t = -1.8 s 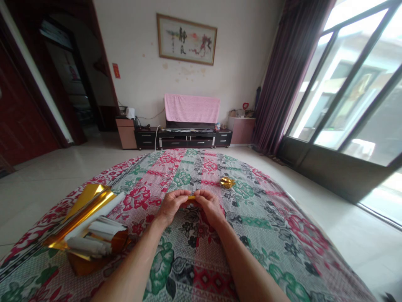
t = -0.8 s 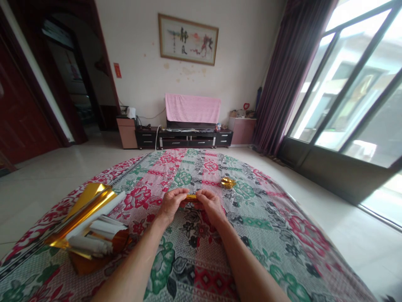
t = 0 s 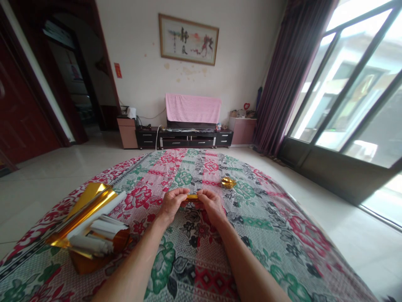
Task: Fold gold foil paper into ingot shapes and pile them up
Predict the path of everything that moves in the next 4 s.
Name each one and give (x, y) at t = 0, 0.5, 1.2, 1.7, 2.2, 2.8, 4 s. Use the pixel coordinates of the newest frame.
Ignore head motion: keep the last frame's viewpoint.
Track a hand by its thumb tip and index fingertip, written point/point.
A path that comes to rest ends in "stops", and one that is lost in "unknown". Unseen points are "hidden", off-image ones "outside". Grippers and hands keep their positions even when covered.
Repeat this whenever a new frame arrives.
left hand: (187, 195)/(189, 192) (187, 196)/(189, 192) (188, 195)/(190, 192) (188, 196)/(190, 193) (188, 196)/(189, 193) (188, 197)/(189, 193) (191, 198)/(194, 199)

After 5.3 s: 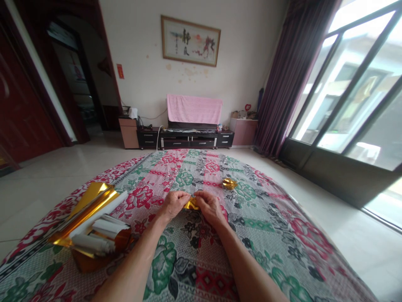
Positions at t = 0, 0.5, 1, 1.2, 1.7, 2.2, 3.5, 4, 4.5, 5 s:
small gold foil sheet with white back: (192, 204) (192, 204) (193, 203) (191, 204) (191, 204) (189, 205) (190, 200) (192, 195) (194, 199) (194, 201)
left hand: (190, 197)/(191, 200) (190, 198)/(192, 201) (191, 197)/(192, 202) (192, 198)/(192, 202) (190, 199)/(190, 202) (186, 201)/(190, 197) (189, 195)/(190, 198) (191, 191)/(192, 191) stops

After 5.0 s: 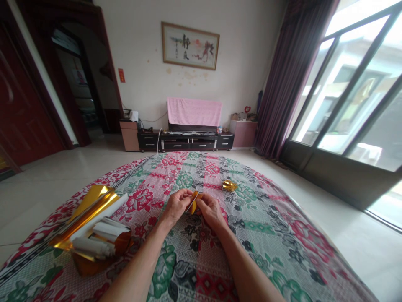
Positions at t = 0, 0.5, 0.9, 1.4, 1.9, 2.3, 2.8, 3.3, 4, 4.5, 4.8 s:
small gold foil sheet with white back: (194, 203) (194, 203) (194, 201) (193, 202) (193, 207) (195, 204) (195, 201) (193, 199) (189, 195) stops
right hand: (196, 199)/(194, 198) (197, 198)/(195, 198) (197, 199)/(196, 198) (198, 199)/(195, 198) (198, 202)/(196, 194) (200, 196)/(202, 193) (202, 196)/(202, 192) (205, 198)/(203, 189) (200, 203)/(199, 194) (203, 204)/(197, 196) (200, 205)/(194, 203)

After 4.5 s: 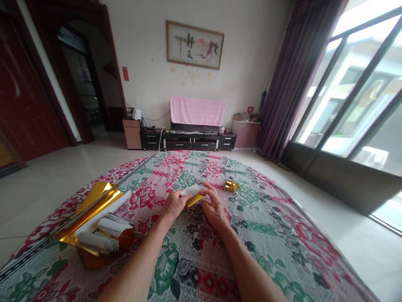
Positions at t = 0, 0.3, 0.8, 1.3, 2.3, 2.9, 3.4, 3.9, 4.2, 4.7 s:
left hand: (191, 194)/(190, 197) (192, 195)/(192, 197) (194, 197)/(195, 201) (190, 190)/(194, 196) (193, 195)/(194, 197) (193, 194)/(195, 195) (200, 203)/(200, 191) (196, 197)/(195, 188) (195, 196)/(194, 192) (194, 196)/(195, 193)
right hand: (205, 203)/(200, 195) (202, 204)/(197, 202) (201, 197)/(204, 188) (202, 196)/(204, 188) (204, 195)/(204, 187) (203, 195)/(205, 187) (200, 198)/(203, 188) (200, 197)/(196, 195) stops

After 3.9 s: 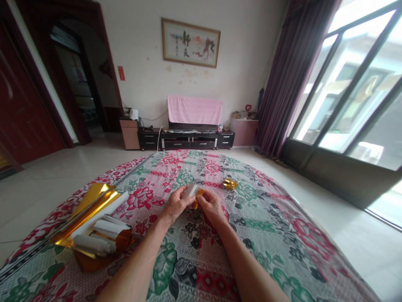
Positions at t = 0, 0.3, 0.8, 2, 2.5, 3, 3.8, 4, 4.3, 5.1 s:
left hand: (194, 196)/(192, 187) (193, 195)/(192, 191) (192, 196)/(193, 192) (191, 194)/(191, 194) (191, 194)/(191, 194) (191, 194)/(191, 195) (192, 195)/(192, 193) (192, 195)/(192, 193) (192, 194)/(192, 193) (190, 194)/(190, 197)

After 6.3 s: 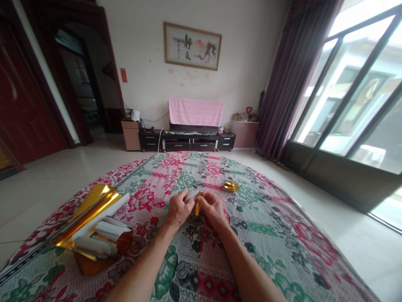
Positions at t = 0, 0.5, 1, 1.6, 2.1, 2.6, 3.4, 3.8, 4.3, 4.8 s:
right hand: (199, 198)/(199, 198) (198, 199)/(200, 198) (200, 200)/(203, 191) (200, 204)/(196, 194) (200, 205)/(198, 188) (201, 201)/(199, 188) (201, 199)/(199, 189) (202, 201)/(195, 194) (203, 200)/(198, 198) (204, 199)/(200, 197)

